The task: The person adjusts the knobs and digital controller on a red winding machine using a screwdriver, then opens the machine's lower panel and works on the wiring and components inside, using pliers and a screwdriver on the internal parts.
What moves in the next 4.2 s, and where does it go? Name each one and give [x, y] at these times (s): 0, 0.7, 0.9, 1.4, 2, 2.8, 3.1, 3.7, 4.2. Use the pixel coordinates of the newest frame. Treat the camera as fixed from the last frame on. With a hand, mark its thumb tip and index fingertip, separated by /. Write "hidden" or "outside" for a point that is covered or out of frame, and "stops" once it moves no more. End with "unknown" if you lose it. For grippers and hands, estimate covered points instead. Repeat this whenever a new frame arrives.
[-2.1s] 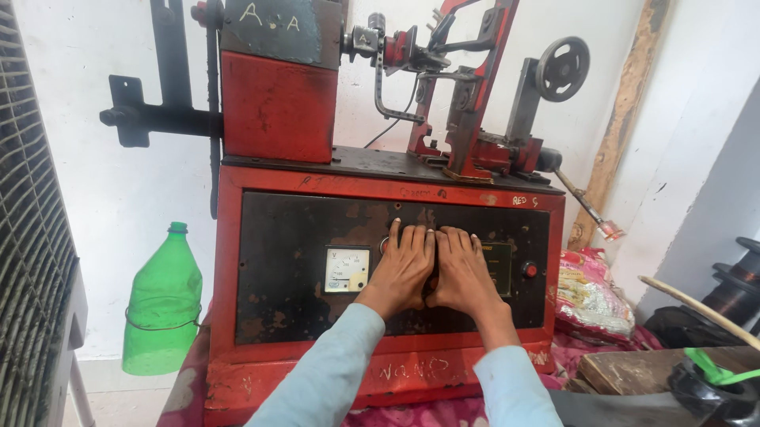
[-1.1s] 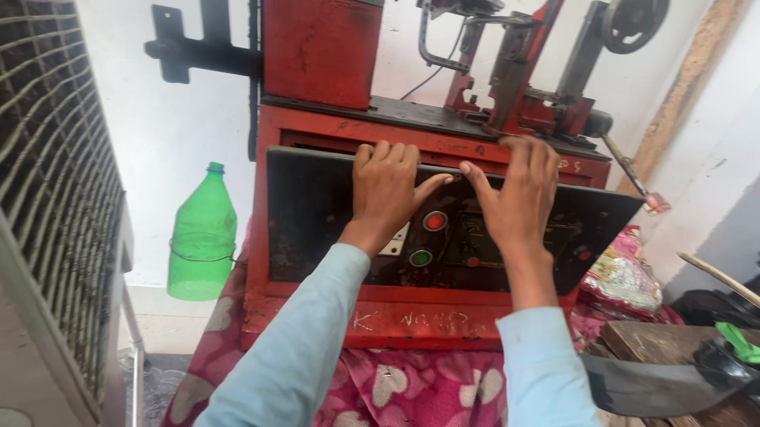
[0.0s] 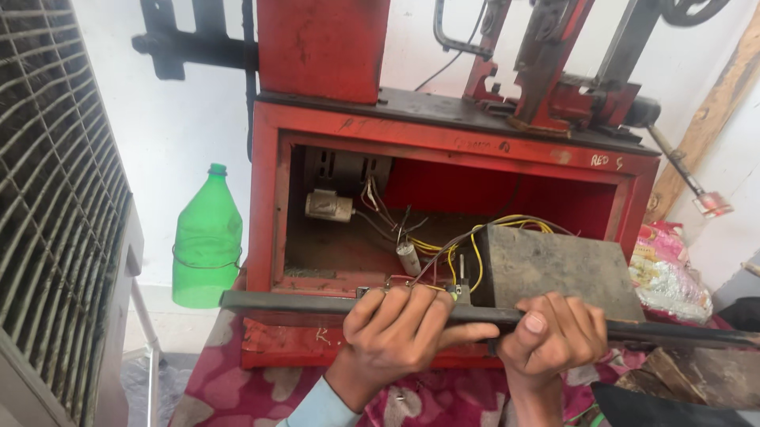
black control panel with meter and buttons: [487, 326] [485, 316] [481, 321] [481, 324] [491, 338] [496, 344] [499, 353] [502, 360] [505, 356]
bundle of yellow and red wires: [461, 249] [461, 249] [461, 249] [461, 249] [461, 249] [451, 266] [456, 269] [468, 257] [451, 264]
left hand: [492, 322]/[434, 303] [494, 317]/[438, 294] [500, 320]/[442, 303] [452, 311]/[459, 298] [462, 332]/[448, 306] [471, 351]/[458, 314] [439, 303]/[438, 294] [453, 325]/[458, 316] [474, 324]/[451, 319]
right hand: [542, 308]/[521, 310] [534, 281]/[529, 303] [544, 290]/[526, 306] [542, 280]/[523, 298] [537, 283]/[518, 297] [469, 217]/[472, 229] [484, 236]/[486, 246] [531, 214]/[541, 241] [461, 230]/[472, 237]

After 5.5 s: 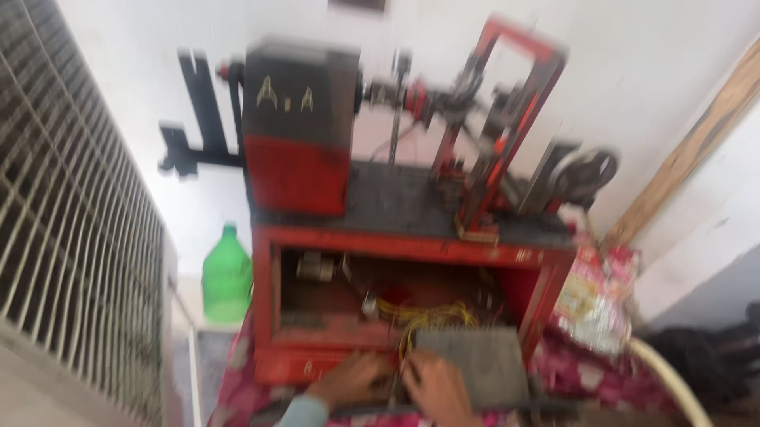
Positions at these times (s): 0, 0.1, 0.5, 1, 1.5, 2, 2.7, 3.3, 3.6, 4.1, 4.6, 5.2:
black control panel with meter and buttons: [416, 409] [416, 417] [424, 415] [420, 417] [416, 420] [423, 426] outside outside outside outside stops
bundle of yellow and red wires: [422, 318] [419, 321] [418, 332] [421, 335] [418, 340] [422, 342] [431, 347] [427, 347] [427, 346] [421, 344] stops
left hand: [384, 401]/[376, 388] [387, 400]/[380, 389] [398, 414]/[400, 380] [405, 418]/[403, 384] [387, 423]/[395, 382] [388, 383]/[394, 378] [403, 394]/[398, 380] [399, 412]/[394, 382] [396, 408]/[391, 393] [396, 399]/[390, 398] [395, 399]/[396, 402] [390, 402]/[404, 396]
right hand: [404, 366]/[408, 363] [412, 369]/[411, 357] [418, 375]/[416, 367] [437, 379]/[422, 354] [440, 377]/[424, 359] [426, 385]/[435, 335] [437, 394]/[443, 342] [424, 396]/[434, 343] [422, 393]/[431, 342] [424, 396]/[413, 347] [419, 410]/[412, 402] [423, 405]/[410, 394]

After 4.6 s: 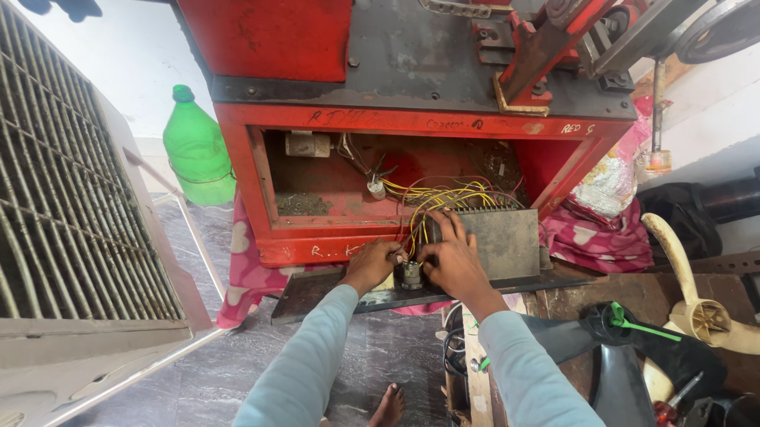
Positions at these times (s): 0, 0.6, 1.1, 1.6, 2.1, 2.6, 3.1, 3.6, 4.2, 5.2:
left hand: [402, 258]/[402, 259] [397, 261]/[410, 254] [400, 261]/[417, 256] [396, 265]/[418, 262] [392, 246]/[388, 236] [398, 243]/[387, 224] [411, 253]/[400, 248] [408, 257]/[396, 246] [398, 236]/[392, 244] [403, 262]/[399, 239]
right hand: [428, 271]/[421, 265] [431, 267]/[419, 258] [432, 266]/[420, 260] [432, 276]/[413, 244] [430, 280]/[409, 246] [430, 281]/[414, 253] [426, 270]/[419, 253] [430, 265]/[416, 246] [426, 256]/[409, 241] [426, 262]/[409, 239]

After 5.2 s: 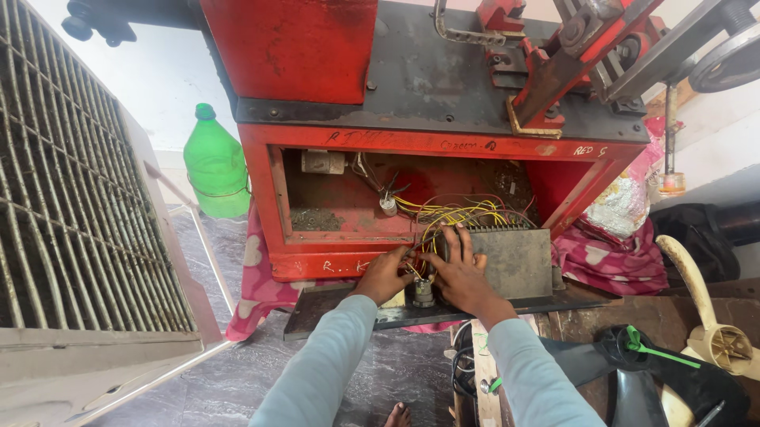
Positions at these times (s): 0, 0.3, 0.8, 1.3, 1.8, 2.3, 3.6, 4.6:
black control panel with meter and buttons: [439, 305] [438, 306] [436, 306] [431, 302] [424, 300] [425, 303] [437, 309] [436, 307]
left hand: [413, 278]/[409, 255] [415, 278]/[409, 253] [407, 270]/[418, 248] [405, 289]/[397, 243] [397, 290]/[397, 266] [401, 281]/[410, 272] [416, 286]/[425, 278] [414, 284]/[419, 275]
right hand: [436, 280]/[419, 256] [436, 276]/[421, 257] [437, 291]/[422, 257] [427, 302]/[417, 257] [414, 298]/[410, 258] [416, 301]/[411, 258] [437, 283]/[435, 278] [434, 283]/[424, 268]

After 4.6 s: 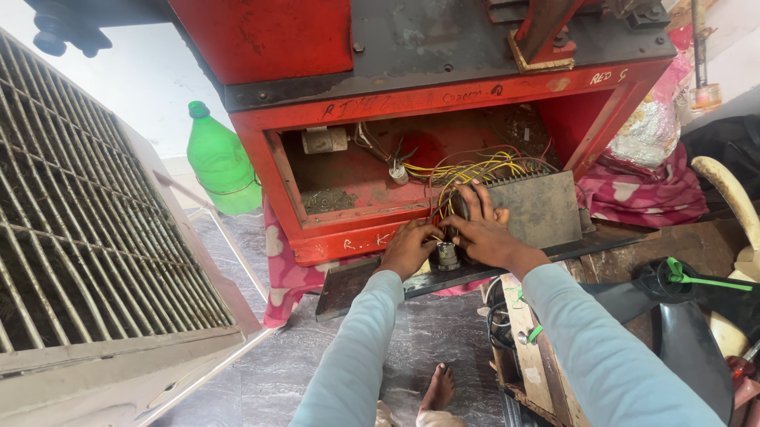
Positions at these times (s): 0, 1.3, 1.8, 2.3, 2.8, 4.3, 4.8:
left hand: [437, 246]/[441, 237] [431, 227]/[431, 224] [421, 221]/[424, 218] [432, 243]/[421, 222] [426, 237]/[419, 220] [431, 246]/[438, 238] [425, 244]/[440, 235]
right hand: [457, 242]/[445, 229] [460, 247]/[443, 220] [461, 244]/[446, 220] [460, 245]/[445, 221] [455, 260]/[444, 223] [446, 252]/[449, 234] [446, 248]/[445, 228]

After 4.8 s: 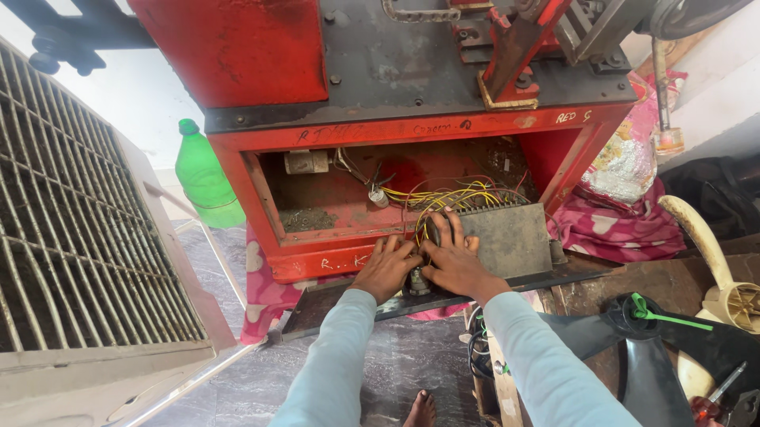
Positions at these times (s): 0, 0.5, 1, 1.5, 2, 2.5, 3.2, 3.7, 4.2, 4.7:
right hand: [426, 273]/[426, 253] [429, 273]/[427, 261] [429, 273]/[426, 258] [432, 275]/[430, 259] [429, 277]/[432, 258] [443, 284]/[432, 256] [427, 280]/[429, 238] [441, 288]/[424, 271] [441, 287]/[427, 271] [446, 290]/[431, 269]

